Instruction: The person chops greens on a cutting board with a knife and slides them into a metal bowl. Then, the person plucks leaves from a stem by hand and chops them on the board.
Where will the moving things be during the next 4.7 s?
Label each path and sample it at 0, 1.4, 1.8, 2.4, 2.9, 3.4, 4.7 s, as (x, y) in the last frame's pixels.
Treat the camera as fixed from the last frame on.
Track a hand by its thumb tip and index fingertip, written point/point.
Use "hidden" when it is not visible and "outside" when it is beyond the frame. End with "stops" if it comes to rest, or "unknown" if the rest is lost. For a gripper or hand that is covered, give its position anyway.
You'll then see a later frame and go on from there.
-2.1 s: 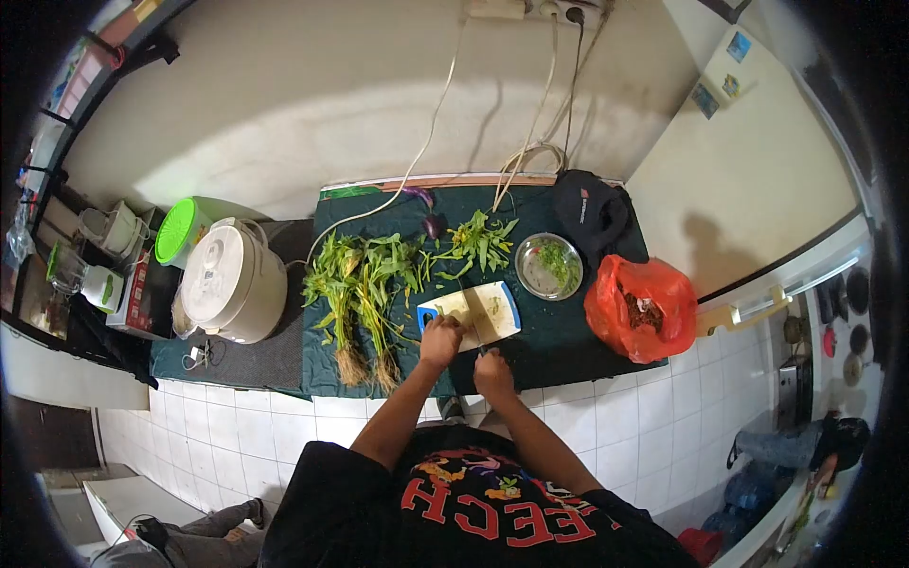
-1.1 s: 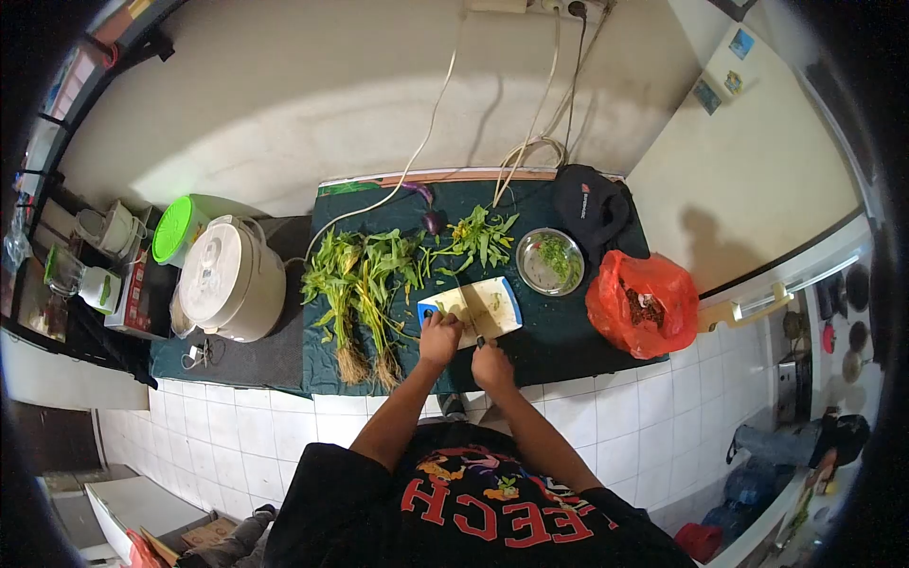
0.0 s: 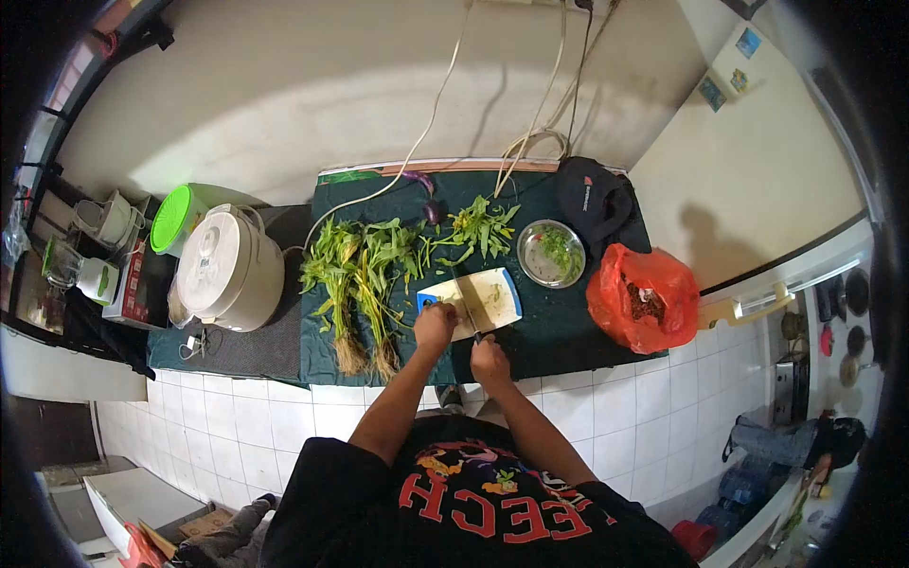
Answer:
kitchen knife with dark handle: (472, 318) (463, 313) (462, 312) (484, 324) (497, 331) (492, 310) (506, 324)
left hand: (459, 322)/(454, 316) (458, 320)/(454, 315) (456, 323)/(452, 315) (440, 299)/(446, 296) (440, 309)/(440, 306) (483, 338)/(509, 314) (445, 325)/(439, 322)
right hand: (475, 343)/(485, 344) (470, 339)/(477, 344) (466, 342)/(476, 345) (491, 355)/(502, 361) (503, 365)/(516, 372) (513, 346)/(526, 345) (514, 354)/(526, 354)

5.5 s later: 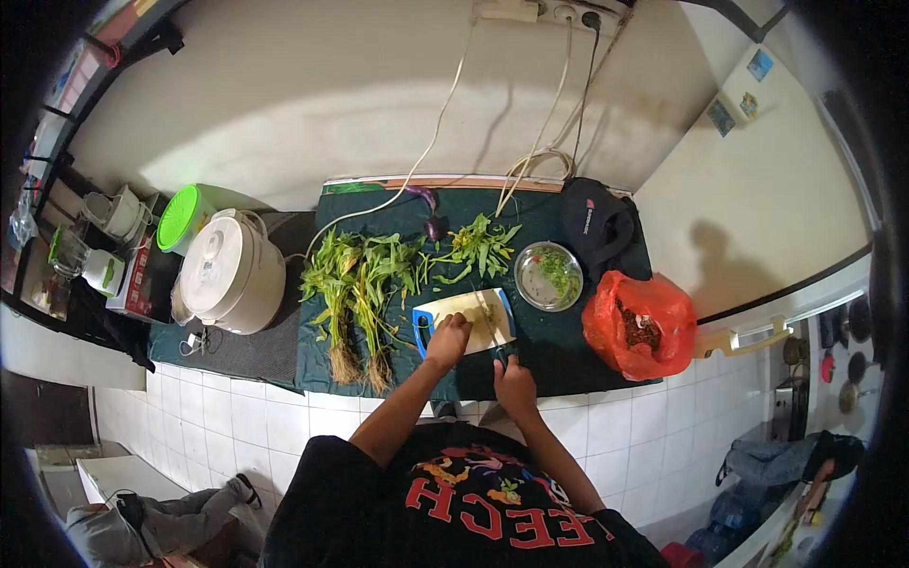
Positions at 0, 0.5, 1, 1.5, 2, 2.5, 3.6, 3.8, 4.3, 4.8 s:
kitchen knife with dark handle: (497, 339) (492, 339) (483, 336) (481, 331) (477, 323) (476, 326) (475, 326) (476, 339) stops
green vegetable stem: (467, 318) (475, 322) (469, 324) (469, 324) (463, 325) (462, 326) (457, 329) stops
right hand: (498, 361)/(509, 364) (496, 369)/(508, 370) (485, 360)/(497, 362) (484, 351)/(495, 356) (482, 349)/(495, 351) (479, 351)/(490, 351) (479, 352)/(492, 356) (479, 363)/(490, 365) stops

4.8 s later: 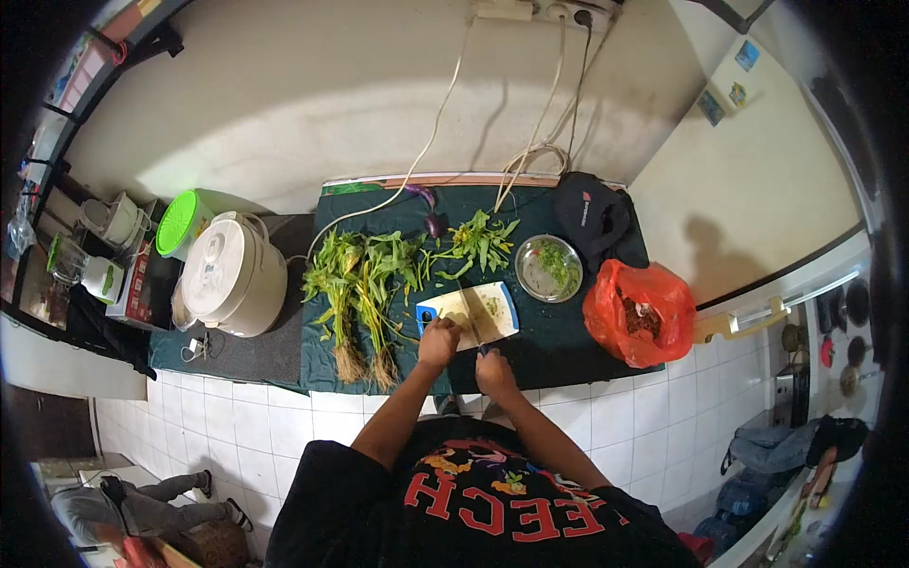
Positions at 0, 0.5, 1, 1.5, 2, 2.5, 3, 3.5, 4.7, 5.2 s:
kitchen knife with dark handle: (474, 328) (471, 323) (471, 324) (470, 328) (464, 321) (467, 328) (463, 323) (462, 325) (493, 335) (486, 330)
right hand: (479, 354)/(491, 358) (478, 350)/(488, 353) (474, 350)/(486, 354) (476, 351)/(485, 356) (471, 351)/(482, 351) (474, 351)/(480, 358) (471, 347)/(480, 350) (469, 354)/(480, 355) (499, 368)/(511, 368) (486, 356)/(499, 352)

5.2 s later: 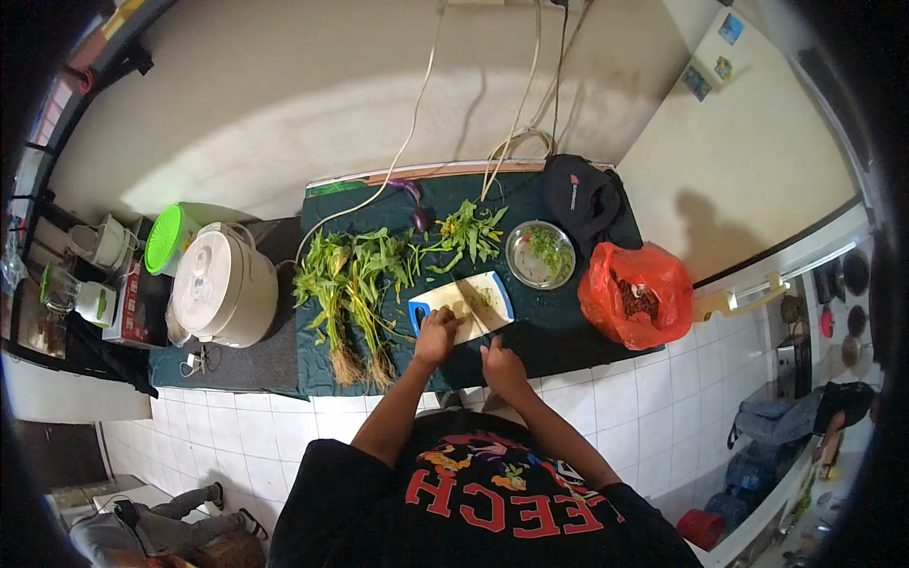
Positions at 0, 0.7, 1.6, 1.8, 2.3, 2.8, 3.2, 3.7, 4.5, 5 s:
kitchen knife with dark handle: (480, 322) (469, 313) (466, 313) (468, 315) (464, 312) (465, 322) (463, 320) (459, 314) (459, 317) (457, 321)
right hand: (483, 349)/(495, 344) (475, 341)/(486, 339) (472, 340)/(484, 341) (472, 343)/(484, 340) (471, 339)/(482, 338) (472, 349)/(483, 347) (467, 348)/(480, 344) (467, 340)/(479, 340) (465, 344)/(477, 342) (466, 348)/(478, 347)

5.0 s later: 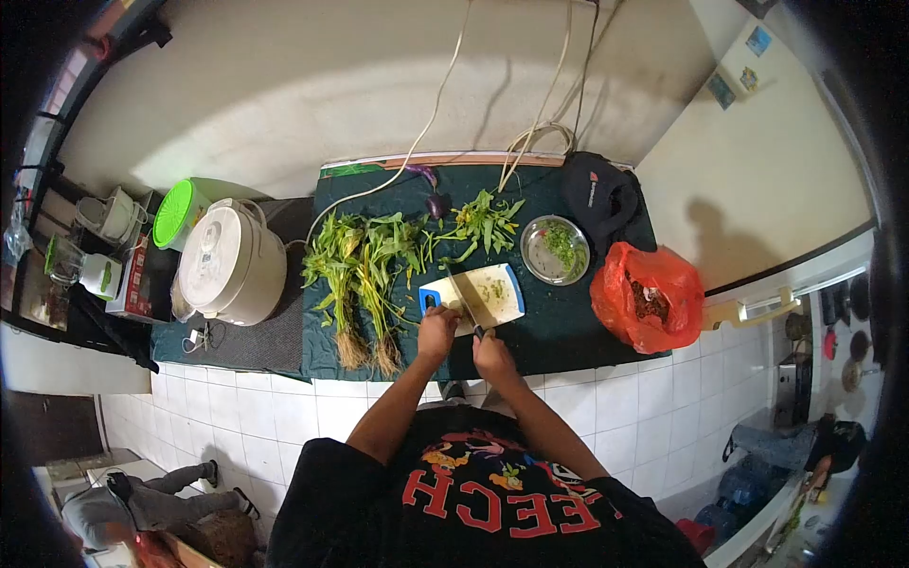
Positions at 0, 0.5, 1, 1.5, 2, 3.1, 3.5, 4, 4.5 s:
kitchen knife with dark handle: (467, 311) (464, 306) (464, 314) (460, 307) (460, 314) (503, 300) (515, 308) (549, 317) (528, 340)
left hand: (455, 320)/(457, 315) (455, 318)/(450, 309) (456, 323)/(452, 314) (457, 319)/(450, 311) (454, 317)/(446, 313) (491, 305)/(485, 296) (494, 312)/(527, 297) (479, 300)/(481, 292) (440, 319)/(423, 309)
right hand: (475, 339)/(486, 339) (470, 333)/(483, 335) (470, 341)/(482, 339) (467, 333)/(478, 336) (466, 339)/(477, 341) (518, 332)/(529, 332) (539, 339)/(548, 326) (571, 351)/(580, 342) (555, 367)/(562, 356)

